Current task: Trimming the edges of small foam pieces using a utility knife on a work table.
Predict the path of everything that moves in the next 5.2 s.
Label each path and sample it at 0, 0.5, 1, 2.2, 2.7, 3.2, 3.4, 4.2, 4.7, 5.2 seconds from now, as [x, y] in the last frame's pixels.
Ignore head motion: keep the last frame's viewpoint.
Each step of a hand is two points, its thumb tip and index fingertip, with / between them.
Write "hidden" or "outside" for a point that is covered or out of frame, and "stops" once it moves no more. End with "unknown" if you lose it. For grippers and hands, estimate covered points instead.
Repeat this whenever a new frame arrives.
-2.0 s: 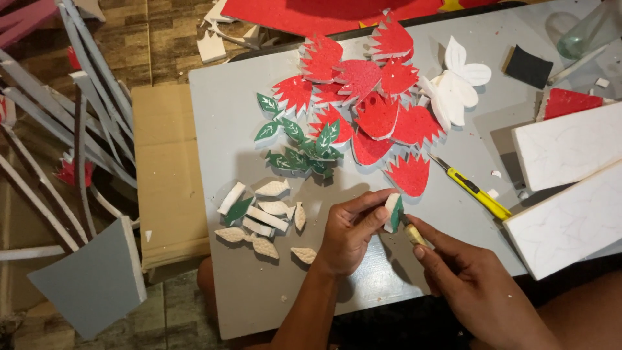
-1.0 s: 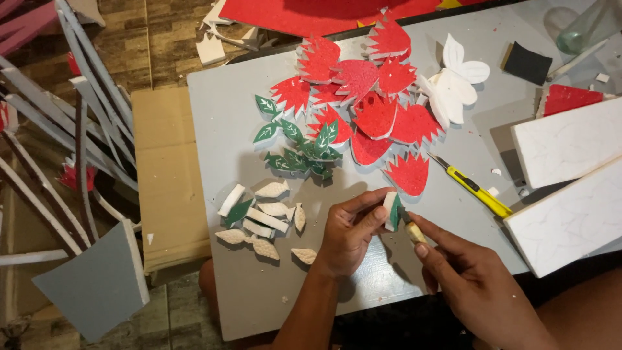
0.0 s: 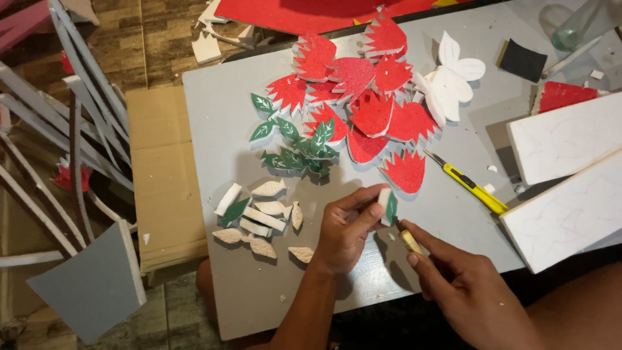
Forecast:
wooden-handled craft knife: [410, 242] [411, 230] [412, 235] [405, 257] [418, 261] [459, 221] [451, 220] [415, 225] [409, 220] [406, 220]
left hand: [379, 208]/[384, 187] [379, 209]/[385, 188] [384, 210]/[391, 190] [375, 204]/[381, 182] [376, 200]/[383, 178] [397, 216]/[392, 182] [395, 214]/[392, 180] [384, 206]/[385, 178] stops
right hand: [414, 261]/[401, 222] [414, 248]/[400, 212] [416, 253]/[401, 217] [409, 271]/[390, 221] [413, 273]/[394, 236] [450, 233]/[443, 205] [450, 230]/[436, 201] [415, 234]/[402, 211] [410, 228]/[398, 211] [406, 230]/[396, 214]

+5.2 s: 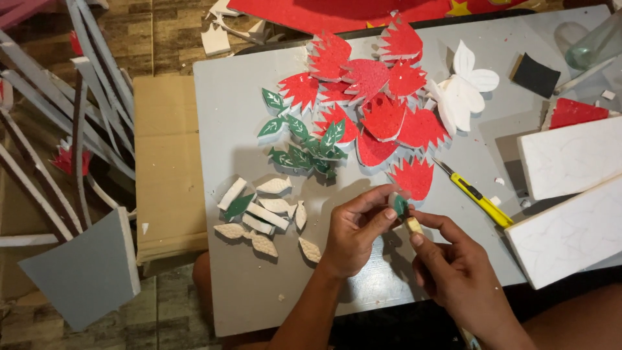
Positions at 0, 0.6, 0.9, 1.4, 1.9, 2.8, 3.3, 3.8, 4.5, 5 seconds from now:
green foam leaf: [398, 205] [399, 206] [398, 206] [400, 207] [401, 209] [400, 210] [403, 211] [402, 212] [403, 213] [404, 217]
wooden-handled craft knife: [414, 227] [418, 228] [416, 226] [416, 227] [422, 235] [419, 229] [435, 240] [417, 237] stops
left hand: [393, 212]/[396, 187] [393, 214]/[396, 188] [393, 213]/[395, 188] [395, 214]/[396, 189] [395, 214]/[395, 189] [396, 215]/[399, 190] [394, 216]/[397, 188] [394, 217]/[399, 188] [396, 217]/[405, 191] [397, 220]/[407, 195]
right hand: [414, 236]/[404, 219] [420, 237]/[408, 219] [419, 236]/[406, 218] [416, 238]/[405, 219] [424, 242]/[409, 225] [421, 237]/[407, 220] [434, 251]/[419, 233] [419, 252]/[410, 217] [419, 252]/[407, 219] [421, 253]/[407, 228]

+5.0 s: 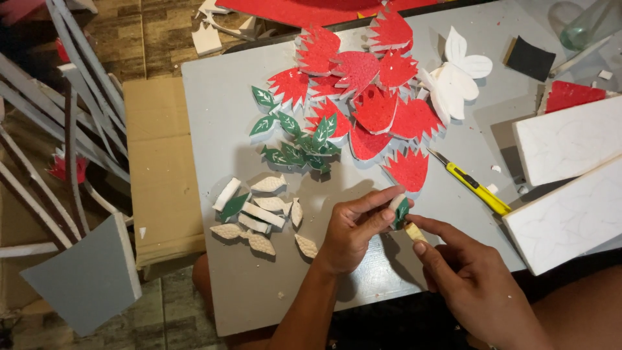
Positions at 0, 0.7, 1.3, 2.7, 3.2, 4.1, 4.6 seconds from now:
wooden-handled craft knife: [414, 233] [419, 237] [419, 232] [420, 238] [421, 234] [432, 237] [418, 259]
right hand: [418, 246]/[403, 221] [423, 247]/[403, 222] [423, 241]/[404, 222] [426, 247]/[404, 223] [427, 245]/[405, 221] [438, 250]/[417, 224] [419, 274]/[400, 220]

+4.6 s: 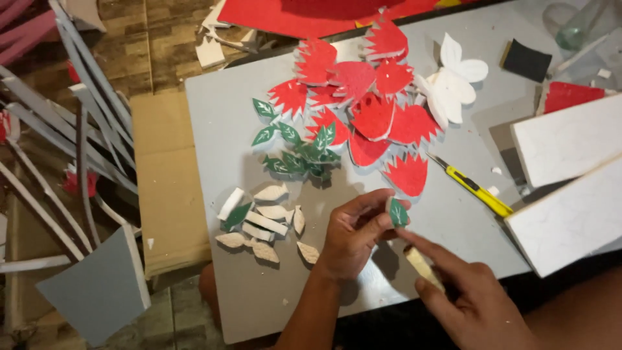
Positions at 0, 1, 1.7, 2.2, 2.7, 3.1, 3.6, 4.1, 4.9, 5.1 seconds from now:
green foam leaf: [398, 212] [390, 199] [393, 203] [394, 204] [394, 205] [395, 206] [396, 207] [400, 209] stops
wooden-handled craft knife: [419, 263] [420, 233] [413, 225] [413, 224] [415, 233] [416, 228] [416, 226] [419, 235] [419, 230] [419, 236]
left hand: [387, 220]/[390, 194] [386, 208]/[384, 181] [391, 214]/[388, 188] [391, 215]/[389, 190] [392, 216]/[389, 191] [392, 217]/[390, 192] [394, 218]/[391, 194] [397, 220]/[394, 196] [398, 221]/[399, 198] [399, 221]/[399, 198]
right hand: [420, 279]/[400, 225] [423, 242]/[409, 209] [415, 233]/[400, 201] [415, 232]/[400, 203] [418, 239]/[402, 206] [420, 235]/[405, 208] [419, 233]/[403, 209] [424, 240]/[406, 214] stops

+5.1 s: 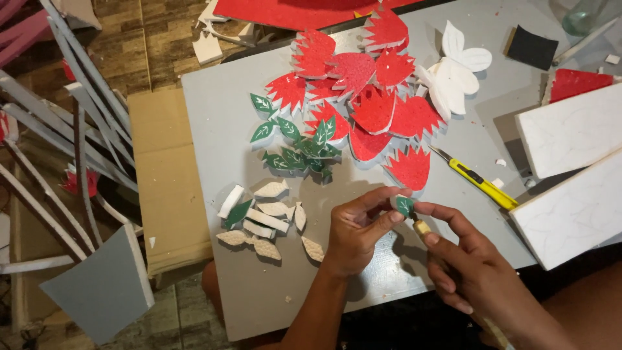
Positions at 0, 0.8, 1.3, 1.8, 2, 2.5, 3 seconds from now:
wooden-handled craft knife: [423, 229] [426, 228] [425, 227] [424, 228] [435, 244] [424, 269] [446, 256]
left hand: [401, 215]/[402, 192] [397, 213]/[397, 184] [399, 215]/[399, 186] [400, 217]/[402, 188] [397, 215]/[396, 183] [393, 212]/[395, 181] [402, 213]/[395, 176]
right hand: [428, 233]/[409, 209] [434, 232]/[411, 207] [432, 230]/[409, 206] [432, 233]/[410, 208] [442, 254]/[419, 212] [431, 281]/[401, 234] [450, 269]/[424, 233]

